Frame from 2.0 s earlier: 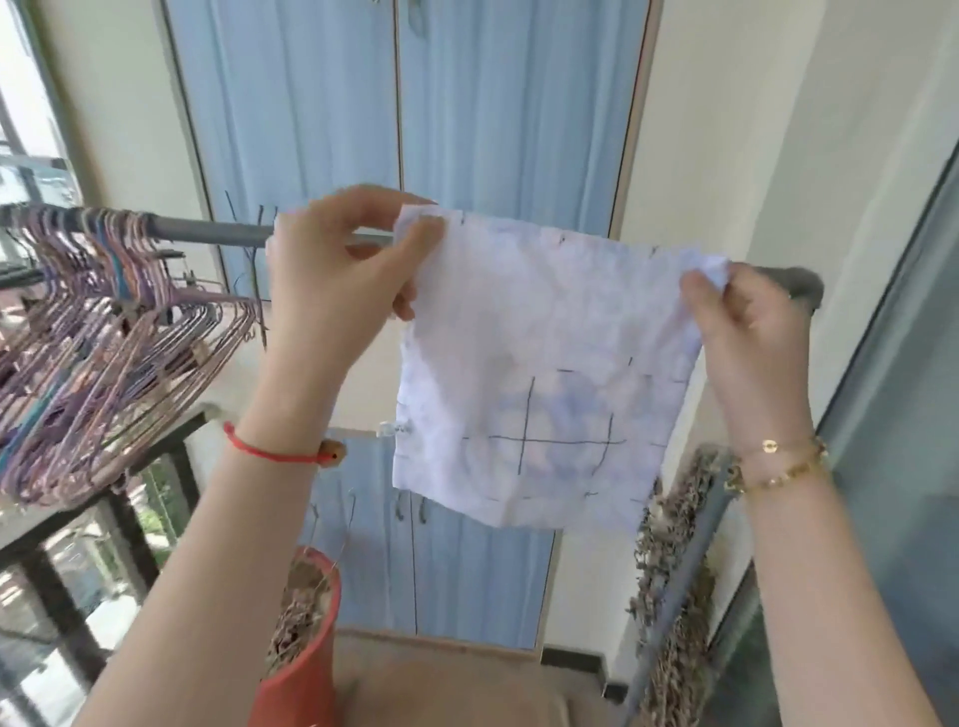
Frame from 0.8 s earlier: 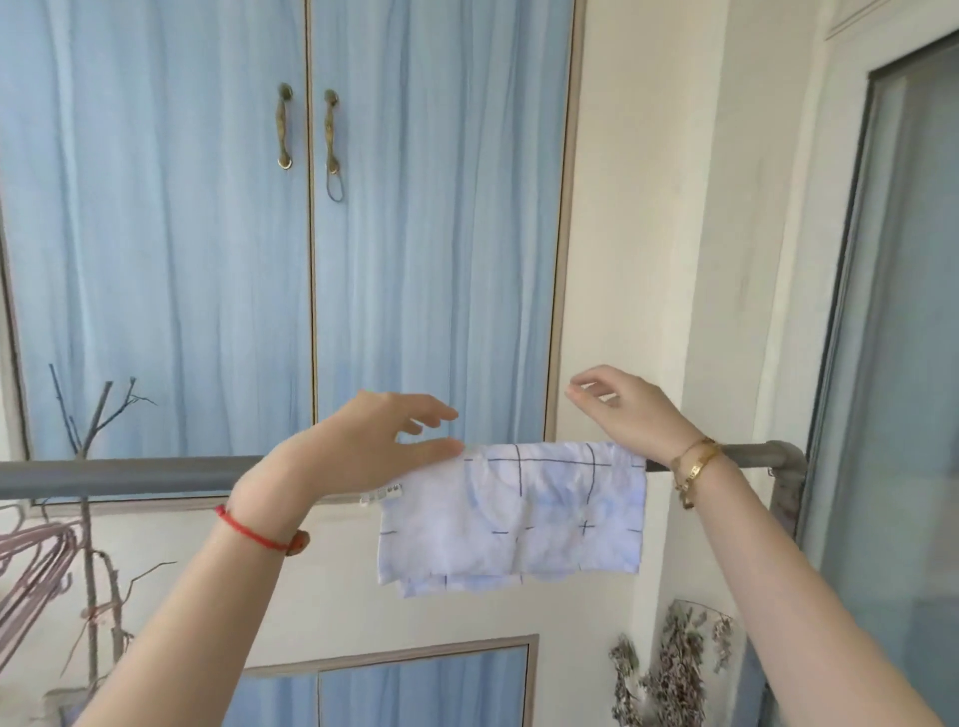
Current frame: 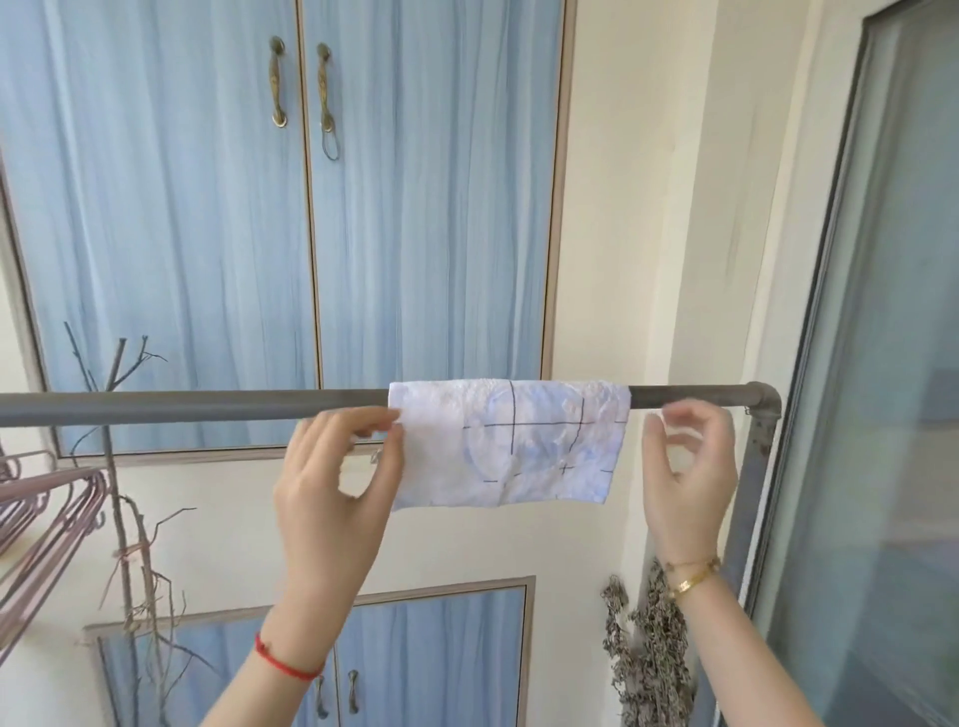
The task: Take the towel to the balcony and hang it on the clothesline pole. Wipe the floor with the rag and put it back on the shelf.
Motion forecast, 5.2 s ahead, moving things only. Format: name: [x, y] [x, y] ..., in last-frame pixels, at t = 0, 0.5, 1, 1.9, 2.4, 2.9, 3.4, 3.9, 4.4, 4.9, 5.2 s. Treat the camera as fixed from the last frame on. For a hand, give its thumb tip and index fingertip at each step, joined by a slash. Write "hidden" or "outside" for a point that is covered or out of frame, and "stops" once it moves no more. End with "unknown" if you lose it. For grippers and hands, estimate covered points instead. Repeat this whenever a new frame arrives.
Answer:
left hand: [396, 430]/[391, 417] [416, 472]/[419, 462] [415, 477]/[422, 493] [392, 520]/[382, 508] [469, 633]/[467, 607] outside unknown
right hand: [649, 417]/[662, 404] [610, 454]/[611, 447] [615, 454]/[616, 473] [616, 503]/[619, 497] [754, 669]/[725, 663] unknown

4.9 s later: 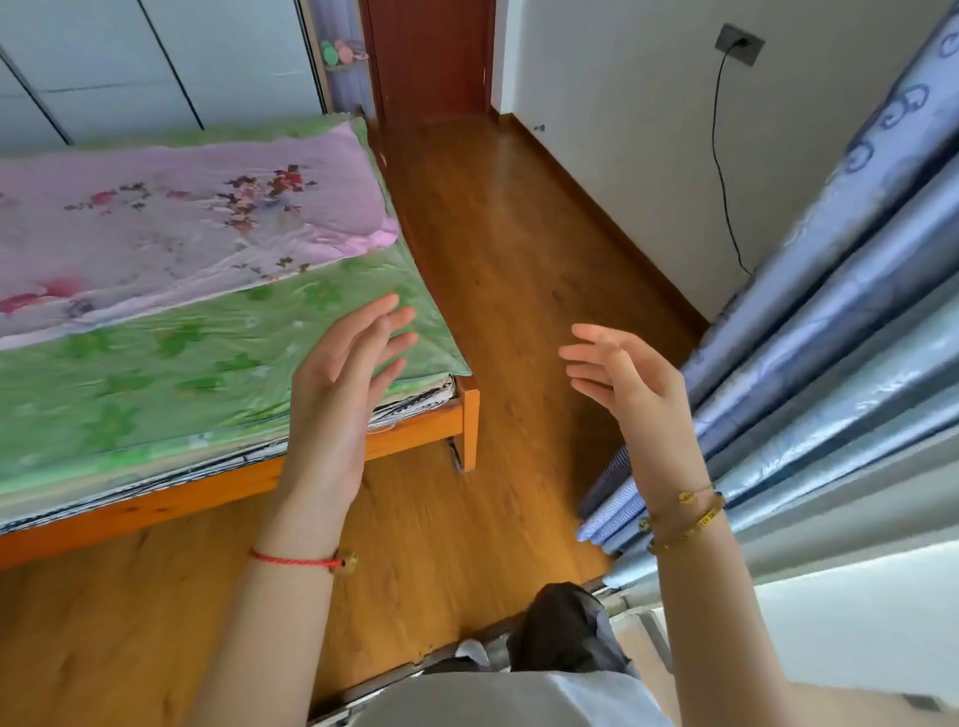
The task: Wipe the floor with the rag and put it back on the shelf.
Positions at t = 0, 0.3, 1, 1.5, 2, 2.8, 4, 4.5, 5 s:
left hand: [385, 321]/[397, 296] [401, 252]/[411, 233] [497, 86]/[500, 80] [499, 49]/[501, 45] outside outside outside outside outside
right hand: [607, 342]/[574, 332] [599, 280]/[570, 272] [608, 93]/[591, 98] [580, 64]/[567, 69] [539, 5]/[529, 9] outside outside outside outside

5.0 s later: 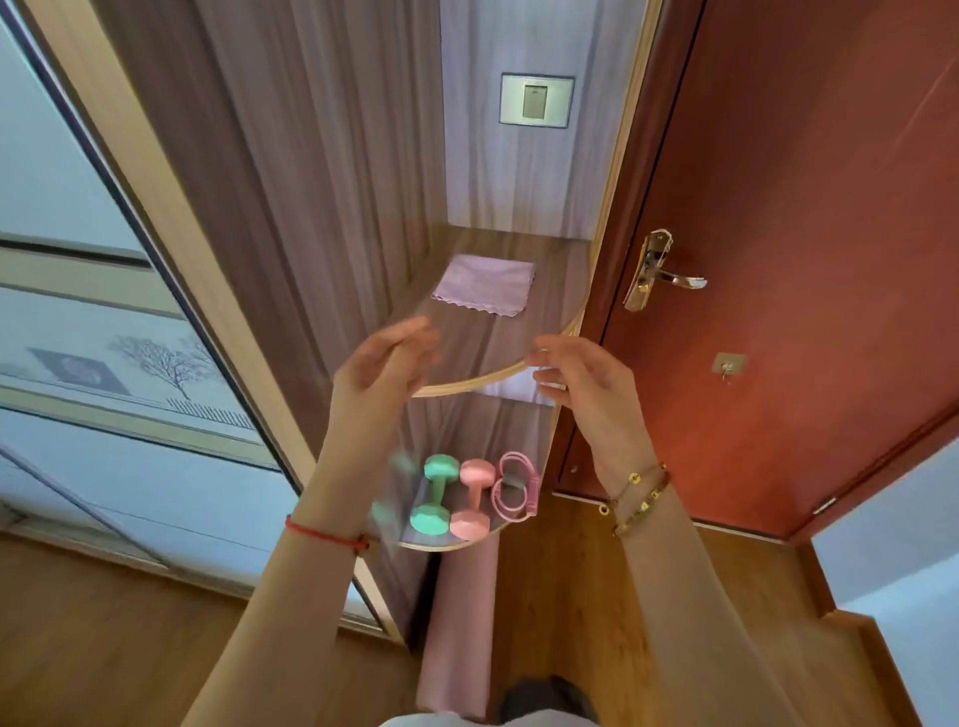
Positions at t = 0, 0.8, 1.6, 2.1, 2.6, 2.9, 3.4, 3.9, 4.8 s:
pink rag with scalloped edges: [485, 285] [491, 283] [516, 262] [709, 442] outside outside outside outside outside
left hand: [420, 338]/[429, 321] [458, 273]/[442, 270] [478, 261]/[473, 256] [659, 407]/[664, 384] outside/[908, 698] outside outside outside outside
right hand: [558, 351]/[534, 346] [527, 256]/[525, 256] [560, 247]/[561, 243] [800, 453]/[800, 450] outside outside outside outside outside

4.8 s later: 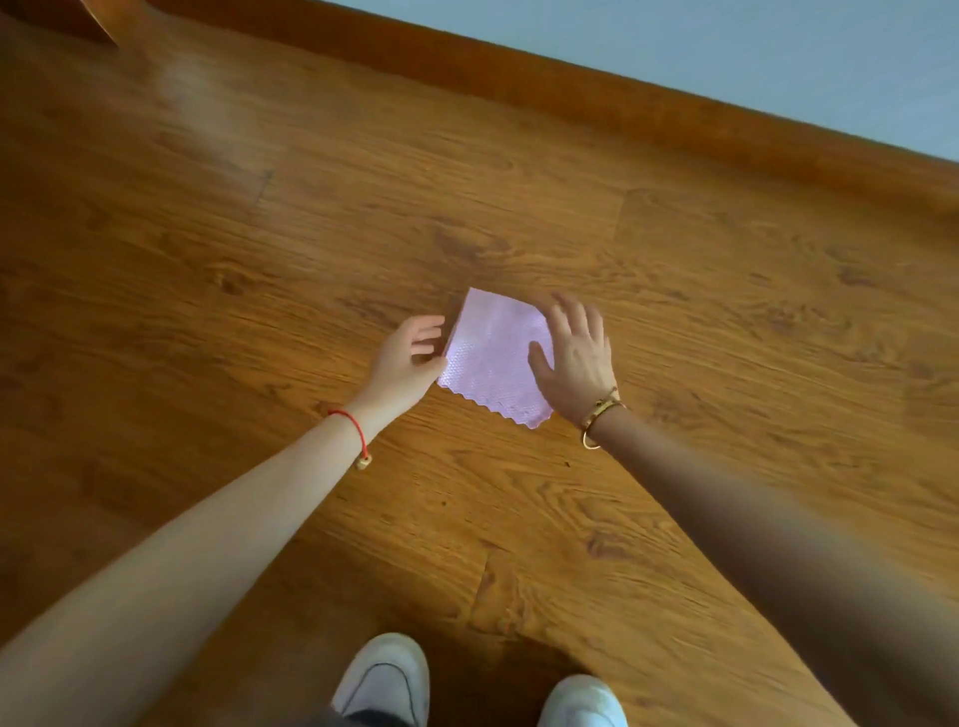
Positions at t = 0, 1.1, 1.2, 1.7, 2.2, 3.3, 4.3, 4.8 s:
pink rag with scalloped edges: [502, 357] [443, 330] [441, 355] [579, 360] [483, 457] [529, 463] [613, 418] [693, 447]
left hand: [446, 360]/[441, 321] [367, 366]/[371, 322] [362, 365]/[372, 323] [401, 380]/[396, 340] [432, 393]/[432, 354] [478, 412]/[487, 372] [495, 409]/[491, 383] [552, 410]/[557, 364]
right hand: [535, 350]/[538, 303] [418, 349]/[419, 302] [415, 376]/[412, 326] [551, 375]/[564, 329] [459, 490]/[454, 426] [502, 488]/[503, 429] [581, 435]/[591, 382] [661, 456]/[682, 408]

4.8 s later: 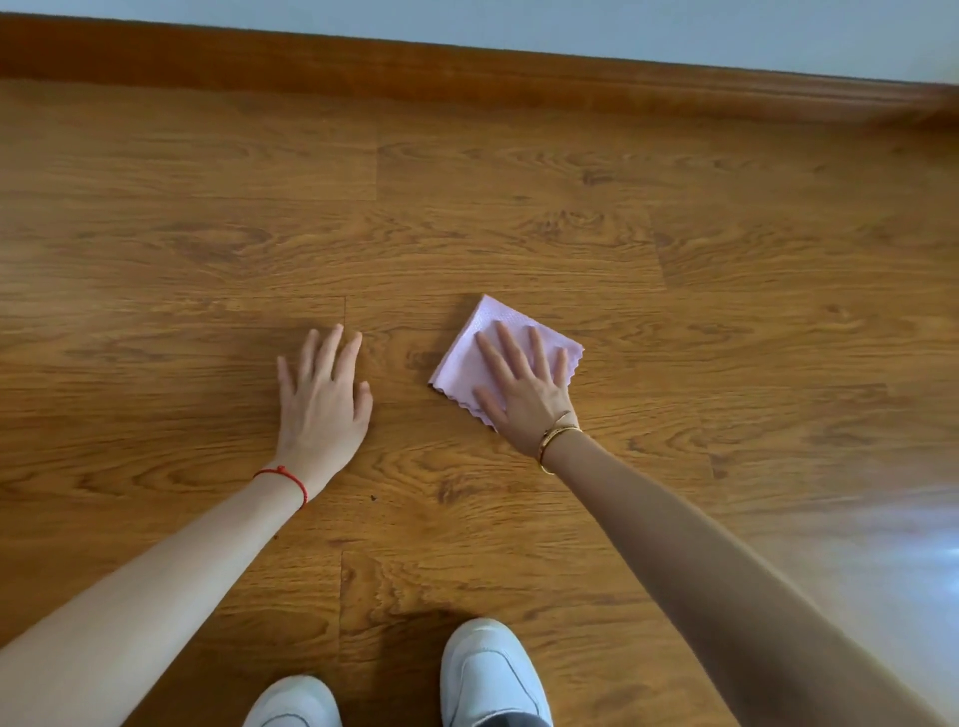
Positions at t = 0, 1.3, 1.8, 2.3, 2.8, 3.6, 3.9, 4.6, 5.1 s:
pink rag with scalloped edges: [506, 367] [566, 392] [556, 297] [496, 353] [549, 406] [572, 328] [621, 309] [603, 384] [725, 389]
left hand: [362, 383]/[353, 336] [454, 392]/[448, 340] [415, 365]/[406, 318] [401, 372]/[394, 324] [458, 382]/[459, 331] [469, 390]/[465, 342] [474, 382]/[468, 337] [487, 390]/[491, 338] [561, 397]/[574, 344]
right hand: [481, 386]/[486, 336] [540, 412]/[547, 361] [527, 303]/[540, 260] [476, 384]/[468, 328] [525, 437]/[520, 379] [544, 348]/[549, 300] [591, 320]/[604, 278] [569, 408]/[579, 353] [683, 394]/[707, 352]

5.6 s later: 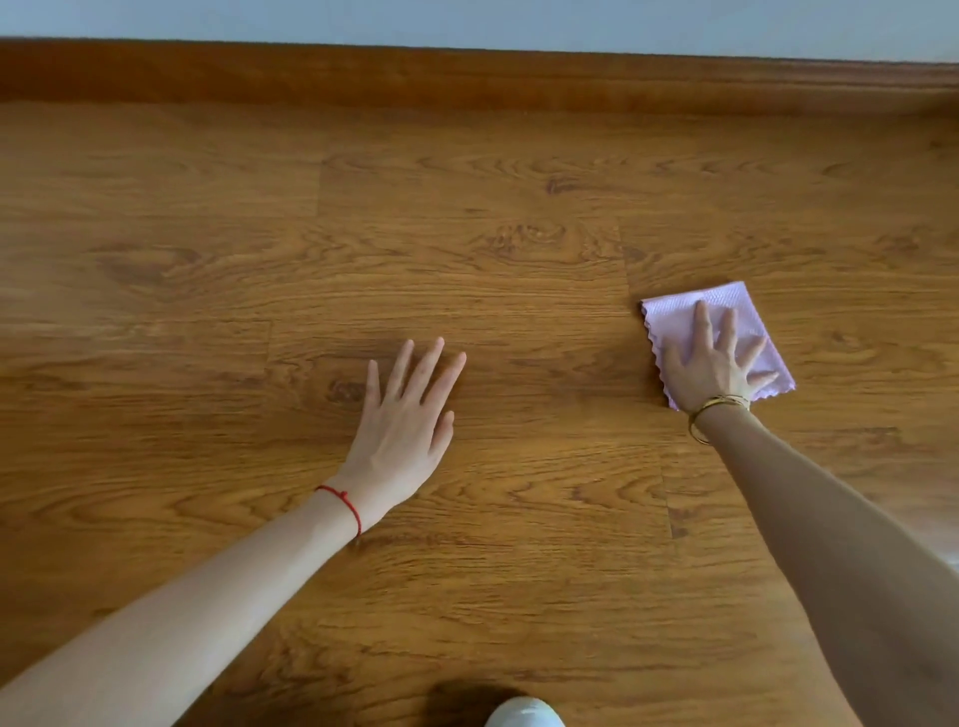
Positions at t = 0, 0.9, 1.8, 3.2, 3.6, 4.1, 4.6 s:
pink rag with scalloped edges: [716, 346] [377, 288] [279, 465] [420, 477] [426, 477] [369, 376] [291, 314]
left hand: [448, 408]/[455, 351] [214, 426]/[195, 367] [224, 437]/[219, 383] [374, 446]/[350, 405] [369, 470]/[356, 416] [314, 367]/[327, 362] [149, 271]/[185, 261]
right hand: [669, 340]/[703, 307] [337, 313]/[346, 264] [253, 512]/[233, 450] [455, 445]/[459, 408] [493, 417]/[494, 411] [415, 341]/[420, 347] [377, 218]/[390, 254]

